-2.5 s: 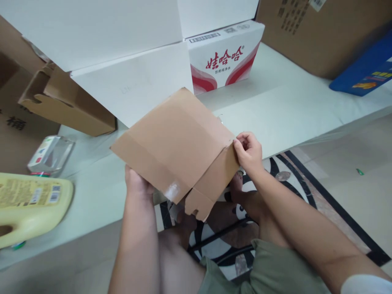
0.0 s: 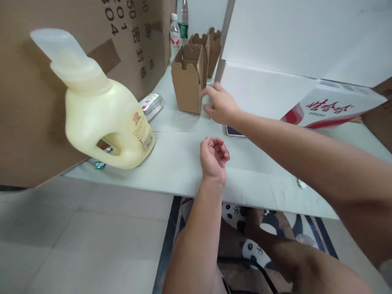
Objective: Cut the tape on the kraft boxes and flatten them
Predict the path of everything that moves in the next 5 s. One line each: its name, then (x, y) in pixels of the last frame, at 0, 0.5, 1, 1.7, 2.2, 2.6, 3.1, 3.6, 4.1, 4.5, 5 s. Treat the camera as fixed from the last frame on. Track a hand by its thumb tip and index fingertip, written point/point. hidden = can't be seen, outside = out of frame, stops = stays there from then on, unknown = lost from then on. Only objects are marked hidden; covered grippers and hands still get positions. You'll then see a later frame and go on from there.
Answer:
small kraft cardboard box: (189, 78) (202, 76) (283, 164) (288, 161) (293, 162) (288, 166) (287, 166) (276, 143) (297, 158) (292, 158) (290, 166)
left hand: (208, 138)/(220, 144) (195, 139)/(205, 143) (250, 141)/(251, 136) (273, 141)/(264, 136) (275, 149)/(265, 134) (276, 149)/(272, 145) (269, 148)/(271, 143) (238, 137)/(236, 137) (266, 157)/(265, 173) (266, 165)/(264, 168) (305, 171)/(309, 159)
right hand: (205, 108)/(200, 99) (205, 106)/(200, 104) (345, 183)/(333, 186) (338, 196)/(334, 176) (335, 188)/(381, 170) (337, 190)/(329, 177) (343, 194)/(347, 174) (327, 196)/(312, 168) (345, 199)/(341, 173) (341, 192)/(329, 168) (337, 192)/(312, 165)

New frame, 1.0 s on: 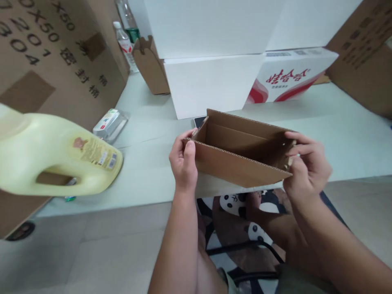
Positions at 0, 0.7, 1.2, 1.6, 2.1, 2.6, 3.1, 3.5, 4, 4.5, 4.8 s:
small kraft cardboard box: (240, 151) (250, 145) (256, 145) (252, 150) (252, 150) (239, 129) (262, 138) (260, 139) (252, 149) stops
white utility knife: (278, 138) (278, 138) (278, 138) (278, 138) (278, 138) (278, 138) (278, 138) (278, 138) (278, 138) (270, 144) (269, 146)
left hand: (191, 140)/(196, 133) (222, 132)/(215, 128) (228, 139)/(217, 126) (229, 138)/(228, 134) (223, 138)/(227, 133) (195, 134)/(196, 135) (231, 145)/(236, 162) (234, 153)/(237, 155) (253, 154)/(259, 140) (252, 156)/(258, 145) (252, 156)/(256, 145)
right hand: (291, 157)/(283, 161) (292, 170)/(286, 151) (291, 162)/(327, 133) (294, 163)/(286, 151) (299, 166)/(299, 145) (285, 172)/(270, 147) (302, 170)/(297, 144) (298, 163)/(289, 141) (292, 165)/(271, 143) (268, 159)/(264, 156) (274, 153)/(270, 147)

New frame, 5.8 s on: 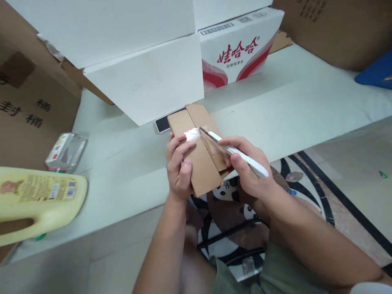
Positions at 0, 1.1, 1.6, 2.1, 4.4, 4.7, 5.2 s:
small kraft cardboard box: (199, 149) (197, 149) (200, 148) (185, 143) (193, 154) (186, 143) (188, 142)
white utility knife: (236, 153) (222, 159) (262, 154) (242, 128) (247, 124) stops
left hand: (188, 161)/(197, 146) (186, 161)/(195, 148) (186, 161)/(194, 146) (169, 150)/(172, 141) (159, 150)/(157, 156) (142, 147)/(149, 150) (125, 147)/(147, 142)
right hand: (229, 154)/(217, 146) (212, 159)/(205, 149) (263, 149)/(242, 139) (238, 145)/(237, 128) (251, 133)/(251, 138) (247, 130)/(251, 134) (236, 137)/(233, 142)

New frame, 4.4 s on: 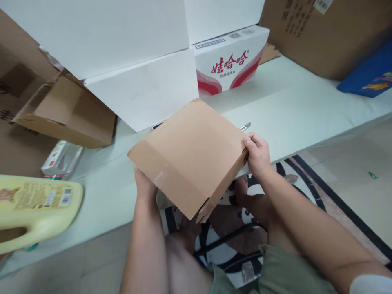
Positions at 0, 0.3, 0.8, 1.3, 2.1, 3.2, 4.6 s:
small kraft cardboard box: (190, 159) (182, 149) (186, 147) (266, 131) (275, 64) stops
small kraft cardboard box: (69, 114) (69, 114) (69, 114) (69, 114) (69, 114) (69, 114) (190, 151)
left hand: (156, 156)/(154, 162) (140, 154)/(147, 156) (124, 154)/(144, 148) (144, 154)/(154, 153) (144, 153)/(153, 156) (93, 177)/(105, 179) (125, 160)/(137, 160)
right hand: (242, 139)/(243, 143) (239, 136)/(243, 139) (229, 142)/(227, 147) (307, 148)/(307, 152) (263, 145)/(265, 135) (111, 147)/(103, 144) (214, 170)/(197, 159)

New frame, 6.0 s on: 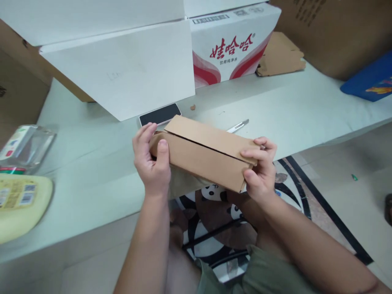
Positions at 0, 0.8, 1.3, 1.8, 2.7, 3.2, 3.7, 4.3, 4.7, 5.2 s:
small kraft cardboard box: (205, 154) (188, 134) (204, 122) (207, 130) (188, 132) (189, 132) (191, 132) (198, 130) (201, 130) (202, 131)
white utility knife: (238, 127) (238, 127) (238, 127) (238, 127) (229, 137) (224, 135) (236, 139) (237, 193) (243, 192) (236, 187)
left hand: (162, 141)/(158, 125) (132, 143)/(135, 134) (172, 140)/(175, 161) (182, 146)/(174, 134) (172, 148)/(176, 135) (173, 150)/(177, 136) (176, 149)/(180, 136) (191, 149)/(192, 136) stops
right hand: (245, 170)/(241, 155) (240, 160)/(214, 151) (238, 170)/(229, 142) (238, 174)/(227, 145) (217, 150)/(217, 143) (227, 148)/(221, 143) (227, 146)/(229, 139) (237, 203)/(231, 212) (235, 206)/(229, 222) (230, 200)/(224, 218)

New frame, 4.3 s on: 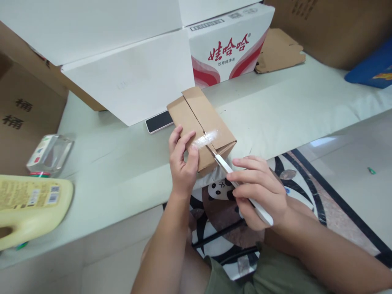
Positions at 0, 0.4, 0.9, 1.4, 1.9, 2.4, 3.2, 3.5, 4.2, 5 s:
small kraft cardboard box: (201, 129) (202, 129) (201, 130) (202, 128) (205, 128) (218, 133) (214, 133) (207, 131) (198, 129) (197, 129)
white utility knife: (240, 185) (242, 184) (232, 182) (233, 170) (230, 170) (241, 182) (247, 149) (248, 143) (238, 145) (238, 145)
left hand: (194, 145)/(195, 134) (195, 145)/(195, 134) (194, 145)/(195, 135) (196, 145)/(197, 136) (198, 144)/(199, 134) (205, 146)/(211, 137) (200, 148)/(206, 138) (190, 150)/(196, 139) (166, 144)/(171, 135) (155, 141)/(170, 142)
right hand: (239, 192)/(234, 200) (237, 195)/(232, 208) (233, 190)/(226, 205) (232, 180)/(227, 190) (230, 182)/(225, 194) (243, 190)/(242, 211) unknown

